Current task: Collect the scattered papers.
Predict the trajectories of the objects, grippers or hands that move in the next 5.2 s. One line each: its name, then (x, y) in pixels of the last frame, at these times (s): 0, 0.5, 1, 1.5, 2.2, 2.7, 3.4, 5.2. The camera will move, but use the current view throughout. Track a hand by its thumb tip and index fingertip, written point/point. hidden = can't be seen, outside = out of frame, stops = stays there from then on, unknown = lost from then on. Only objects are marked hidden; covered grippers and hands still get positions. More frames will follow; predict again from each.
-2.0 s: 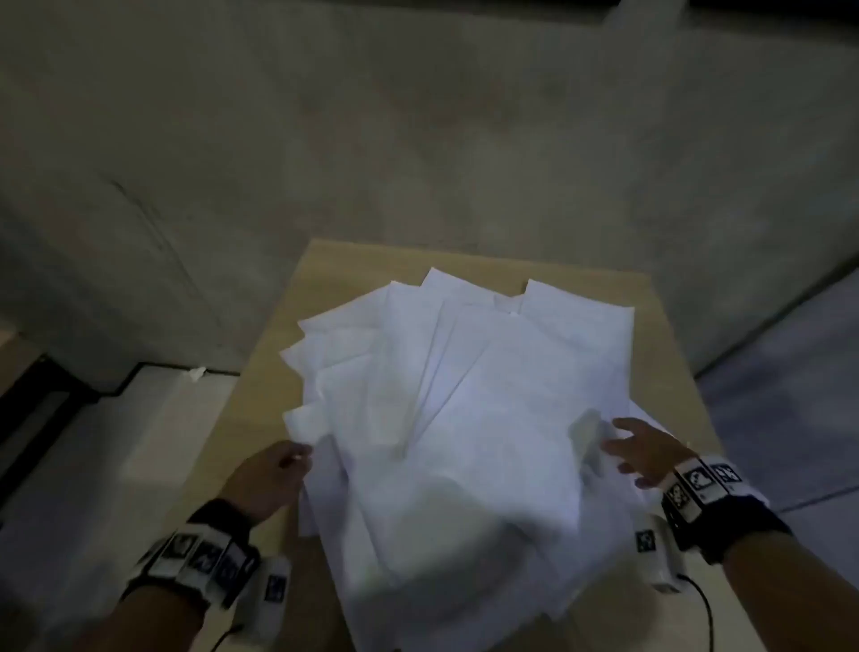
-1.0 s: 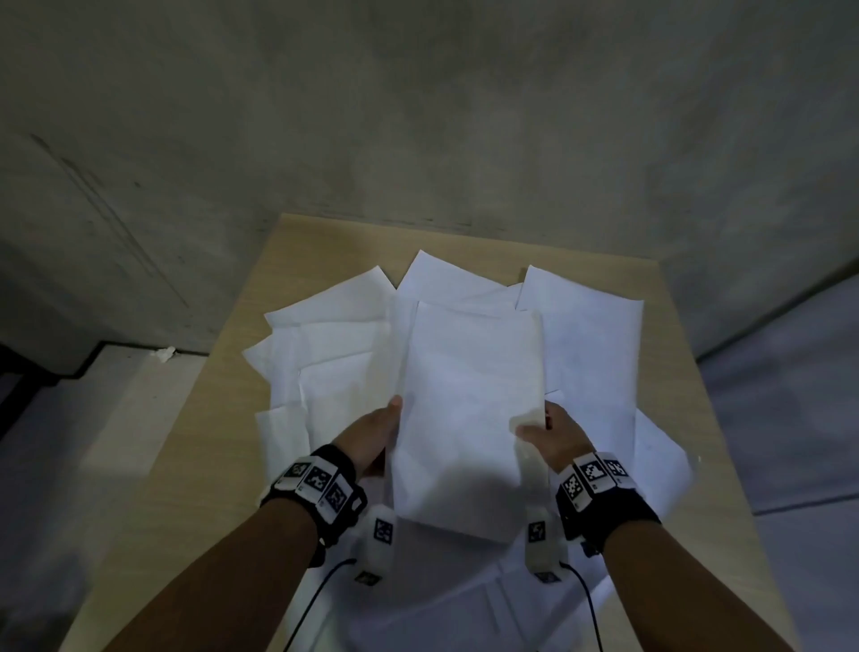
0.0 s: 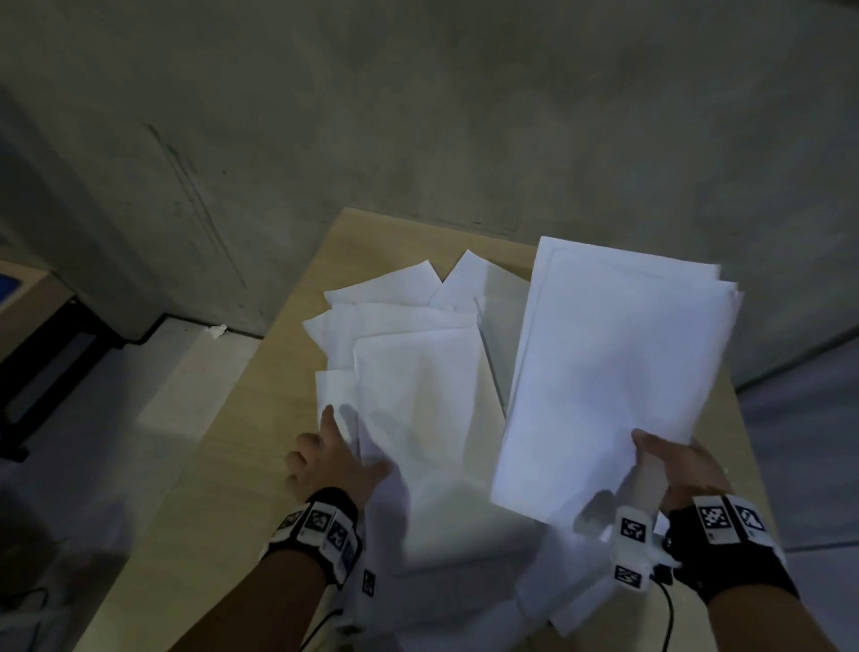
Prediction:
stack of white papers: (611, 383) (601, 414) (608, 420) (589, 425) (481, 411) (428, 440) (370, 392) (445, 397)
left hand: (392, 460)/(323, 413) (383, 454)/(325, 439) (400, 489)/(386, 467) (342, 487)/(327, 483) (321, 355)/(328, 307) (377, 408)/(394, 369) (318, 426)/(312, 415) unknown
right hand: (626, 429)/(634, 430) (625, 465)/(629, 461) (632, 469)/(636, 471) (619, 473)/(629, 468) (557, 452)/(559, 441) (497, 494)/(500, 476) (487, 406)/(477, 410) (529, 379)/(537, 338)

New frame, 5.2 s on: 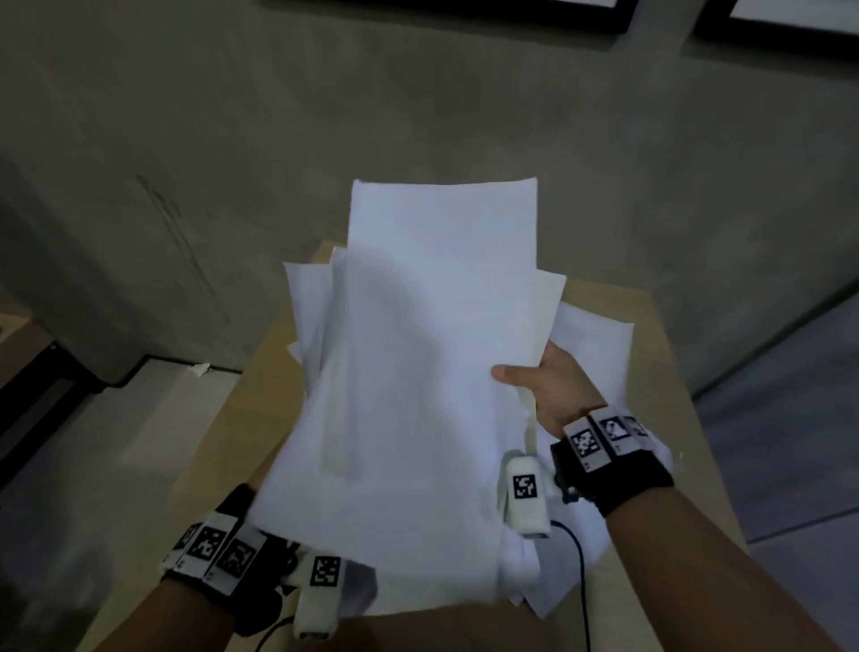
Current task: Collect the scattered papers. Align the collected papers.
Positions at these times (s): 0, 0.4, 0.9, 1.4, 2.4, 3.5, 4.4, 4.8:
stack of white papers: (416, 397) (395, 421) (355, 391) (353, 411) (458, 373) (615, 336) (485, 346) (504, 381)
right hand: (487, 373)/(493, 339) (459, 434)/(464, 419) (576, 388)/(598, 400) (561, 434)/(618, 418) (545, 385)/(550, 368) (639, 387)/(651, 394) (553, 401)/(558, 398) (569, 362)/(548, 377)

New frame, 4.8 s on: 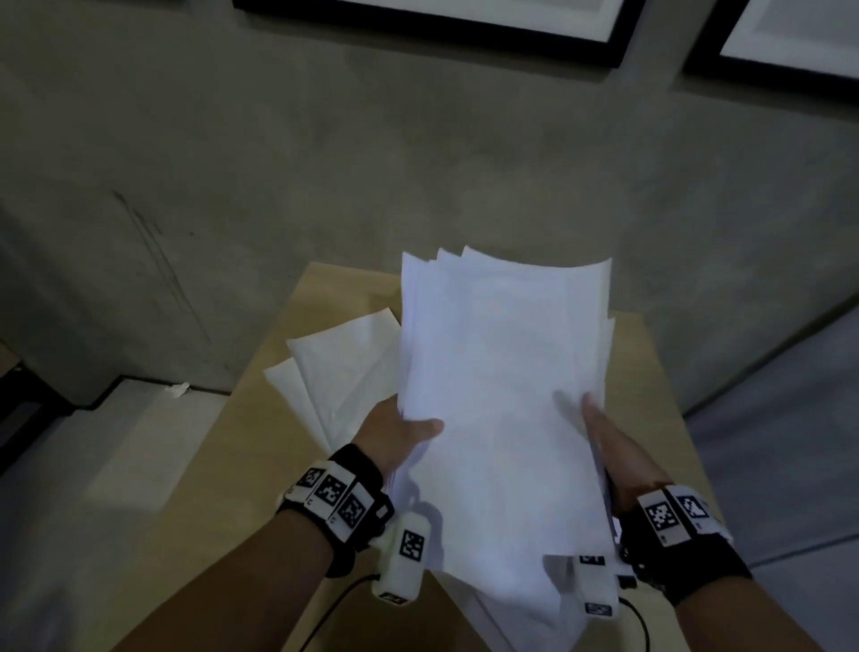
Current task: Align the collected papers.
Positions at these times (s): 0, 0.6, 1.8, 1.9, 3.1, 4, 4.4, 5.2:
stack of white papers: (503, 419) (622, 382) (506, 382) (507, 389) (610, 377) (487, 377) (446, 412) (329, 393)
left hand: (447, 424)/(439, 403) (380, 407)/(347, 373) (416, 394)/(412, 384) (419, 402)/(415, 382) (314, 427)/(294, 430) (413, 342)/(413, 336) (397, 410)/(396, 409) (281, 416)/(292, 409)
right hand: (571, 399)/(548, 413) (644, 431)/(642, 434) (577, 444)/(557, 432) (579, 422)/(555, 421) (636, 428)/(645, 425) (548, 423)/(545, 407) (519, 437)/(508, 418) (500, 474)/(456, 423)

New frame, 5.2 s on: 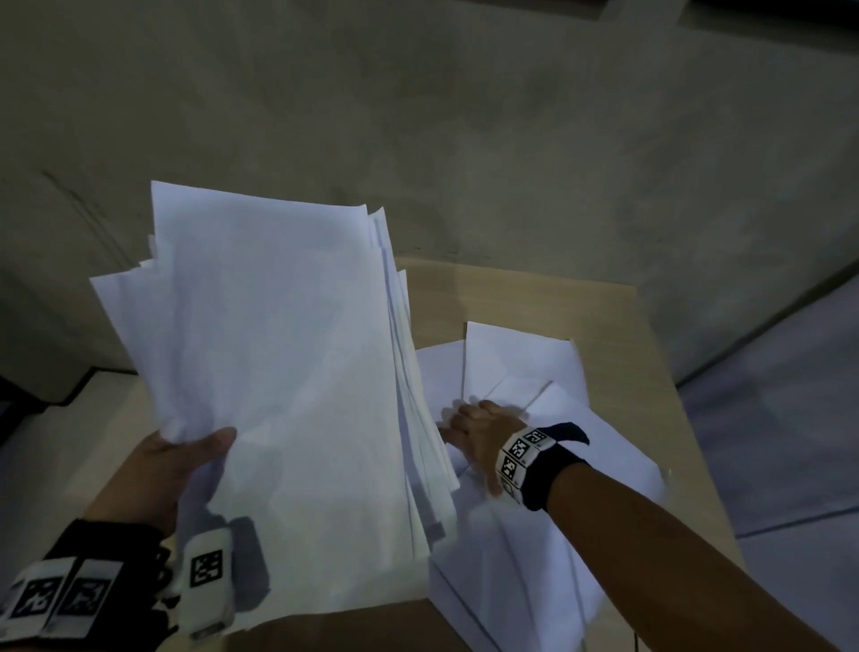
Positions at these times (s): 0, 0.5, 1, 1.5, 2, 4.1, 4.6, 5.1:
stack of white papers: (289, 403) (285, 419) (267, 426) (256, 424) (273, 430) (199, 429) (177, 427) (177, 432)
left hand: (233, 434)/(245, 426) (230, 448)/(240, 435) (212, 459)/(226, 440) (203, 460)/(217, 447) (222, 462)/(237, 449) (148, 471)/(147, 470) (104, 495)/(110, 492) (118, 490)/(119, 497)
right hand: (487, 474)/(438, 419) (484, 468)/(456, 440) (493, 483)/(475, 473) (622, 380)/(625, 378) (570, 476)/(630, 466) (572, 440)/(585, 446) unknown

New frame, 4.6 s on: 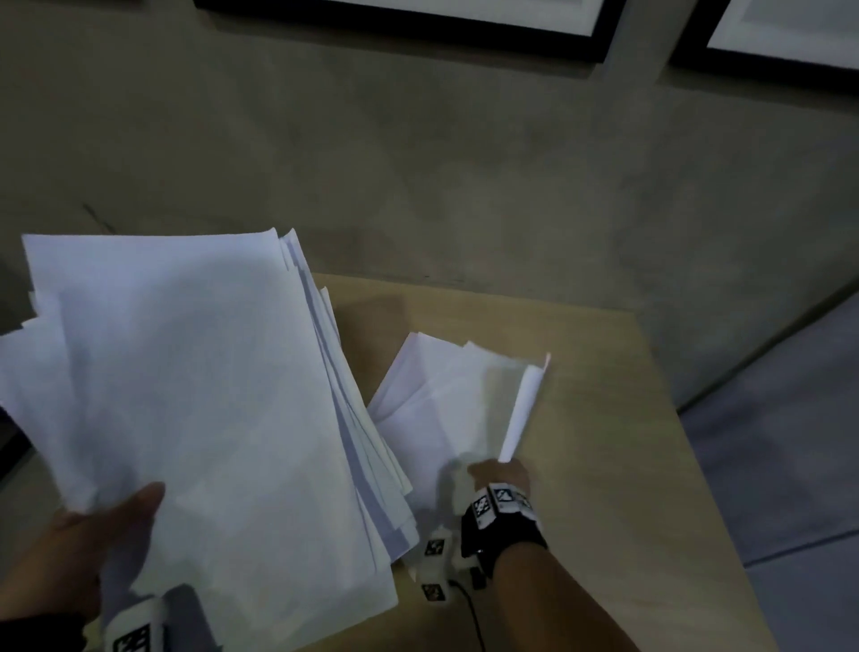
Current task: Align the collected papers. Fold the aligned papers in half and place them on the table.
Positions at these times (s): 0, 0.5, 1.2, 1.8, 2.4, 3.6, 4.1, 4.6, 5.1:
stack of white papers: (201, 441) (206, 444) (312, 439) (411, 432) (428, 419) (449, 382) (453, 395) (451, 387) (456, 397)
left hand: (135, 503)/(137, 503) (151, 497)/(152, 503) (253, 461)/(249, 455) (323, 437)/(331, 430) (346, 435)/(348, 433) (385, 393)/(381, 385) (387, 394)/(383, 385) (405, 390)/(399, 381) (404, 399)/(401, 383)

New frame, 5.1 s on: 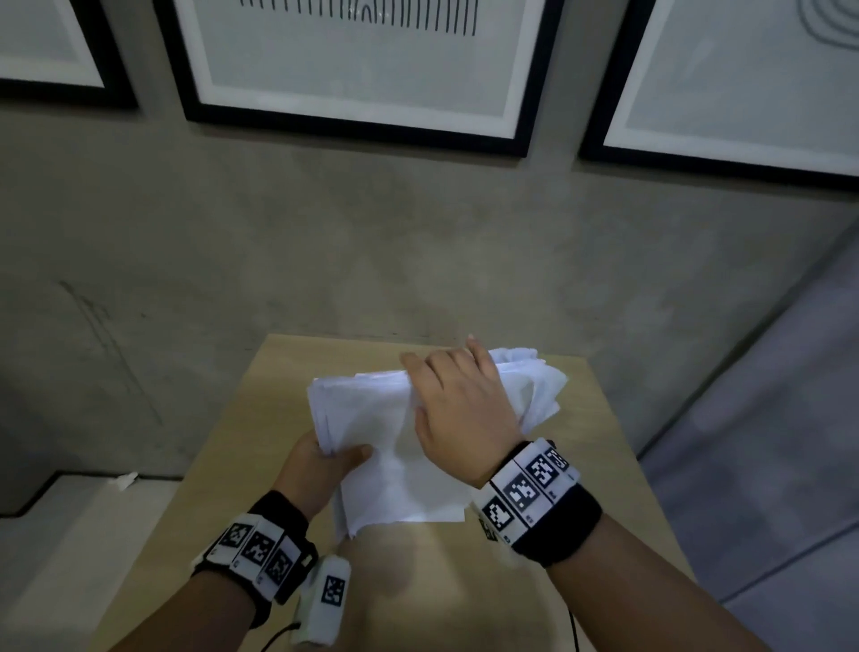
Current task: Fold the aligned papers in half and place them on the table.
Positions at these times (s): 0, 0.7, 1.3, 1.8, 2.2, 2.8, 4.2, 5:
stack of white papers: (416, 441) (441, 439) (445, 463) (450, 474) (438, 487) (448, 453) (451, 449) (446, 454)
left hand: (370, 448)/(366, 433) (343, 446)/(341, 428) (354, 469)/(345, 446) (357, 468)/(361, 462) (381, 421)/(407, 425) (401, 406)/(351, 351) (410, 331)/(399, 334) (386, 458)/(381, 424)
right hand: (430, 408)/(411, 364) (537, 397)/(542, 392) (513, 486)/(538, 464) (533, 465)/(589, 431) (491, 445)/(492, 403) (513, 467)/(510, 437) (487, 428)/(502, 424) (507, 441)/(514, 425)

